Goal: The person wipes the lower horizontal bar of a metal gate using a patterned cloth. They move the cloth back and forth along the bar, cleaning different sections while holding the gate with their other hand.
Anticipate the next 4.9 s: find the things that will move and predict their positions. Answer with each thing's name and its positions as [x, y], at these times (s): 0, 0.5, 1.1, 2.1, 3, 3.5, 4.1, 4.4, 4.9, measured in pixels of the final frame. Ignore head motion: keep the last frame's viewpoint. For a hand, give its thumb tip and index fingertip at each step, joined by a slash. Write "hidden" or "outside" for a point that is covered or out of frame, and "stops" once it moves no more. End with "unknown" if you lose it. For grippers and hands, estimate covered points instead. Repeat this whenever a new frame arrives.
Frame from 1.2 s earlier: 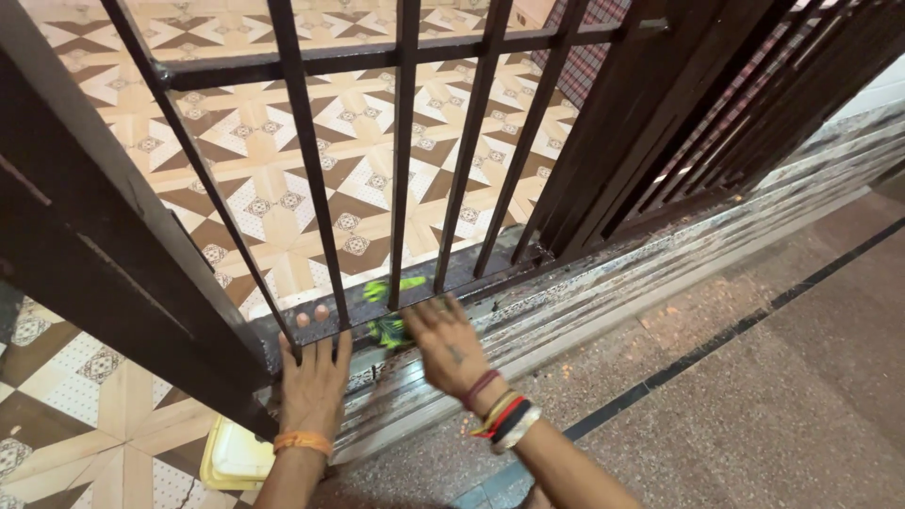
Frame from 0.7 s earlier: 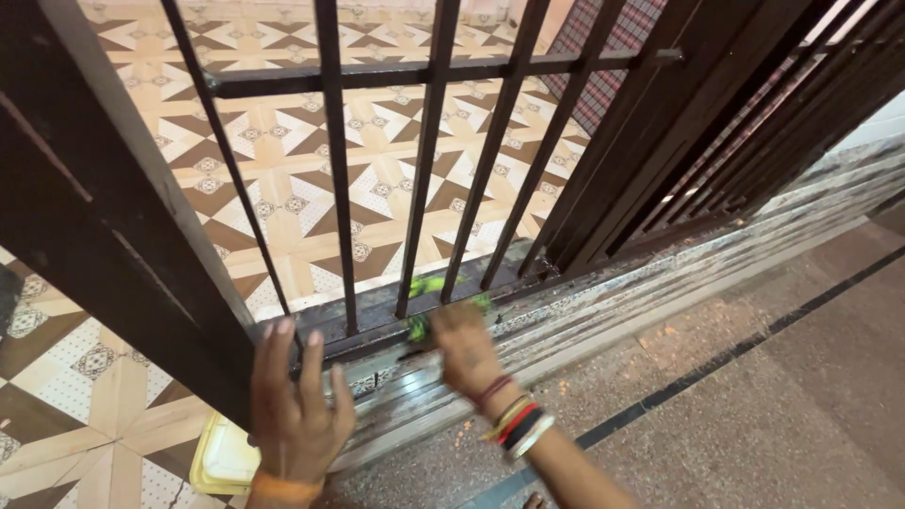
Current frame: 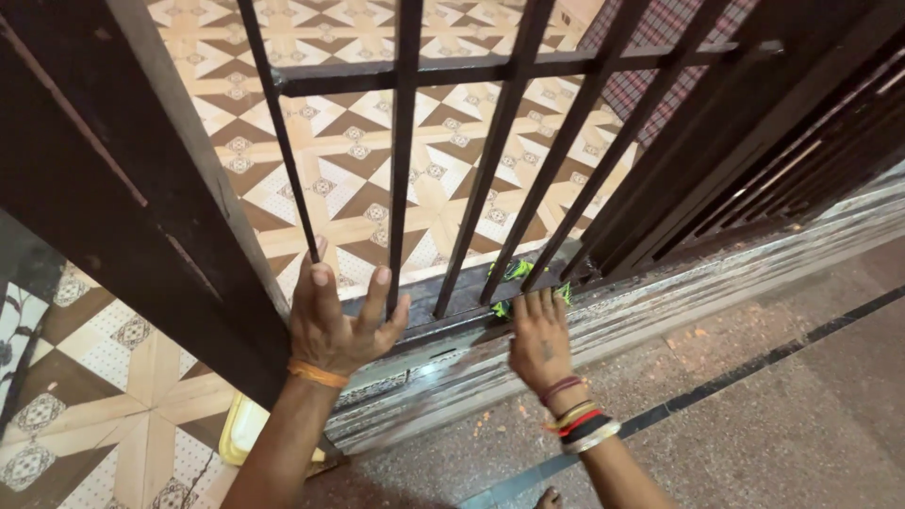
green and black patterned cloth: [526, 287] [431, 318] [379, 345] [542, 280] [404, 333] [491, 297] [498, 295] [390, 334] [387, 346]
left hand: [402, 289]/[385, 267] [402, 289]/[418, 261] [397, 290]/[413, 264] [398, 295]/[405, 266] stops
right hand: [524, 332]/[522, 290] [454, 353]/[440, 319] [391, 388]/[374, 331] [563, 320]/[549, 281] [414, 378]/[400, 334] [502, 346]/[486, 317] [490, 338]/[489, 313] [407, 383]/[400, 344] [409, 403]/[390, 351]

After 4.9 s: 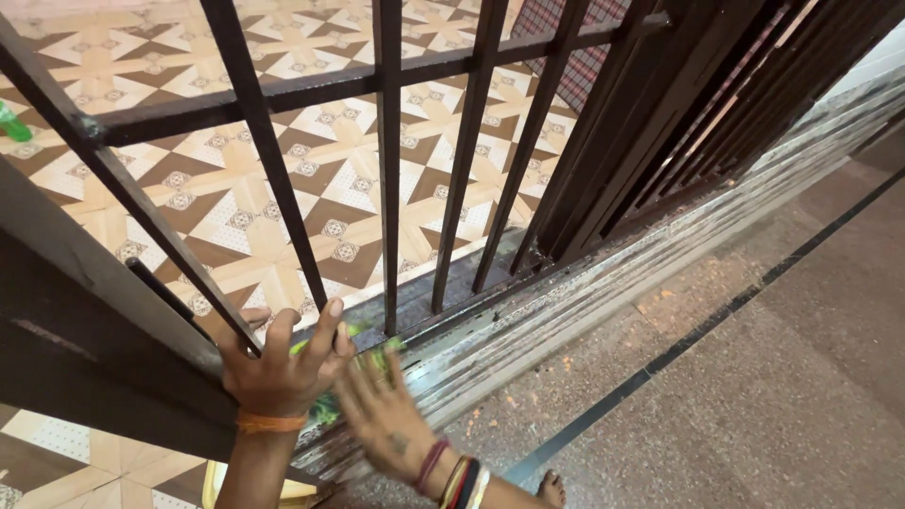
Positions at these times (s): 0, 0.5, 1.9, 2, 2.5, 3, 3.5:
green and black patterned cloth: [339, 369] [444, 298] [472, 277] [424, 306] [397, 310] [441, 296] [522, 274]
left hand: [335, 325]/[334, 297] [331, 332]/[330, 305] [364, 342]/[371, 323] [396, 339]/[401, 312] [423, 321]/[421, 289] [476, 333]/[458, 296] [539, 318]/[527, 274]
right hand: [371, 423]/[343, 374] [453, 350]/[444, 321] [496, 328]/[477, 292] [457, 358]/[435, 327] [414, 351]/[406, 326] [514, 378]/[494, 355] [634, 402]/[611, 372]

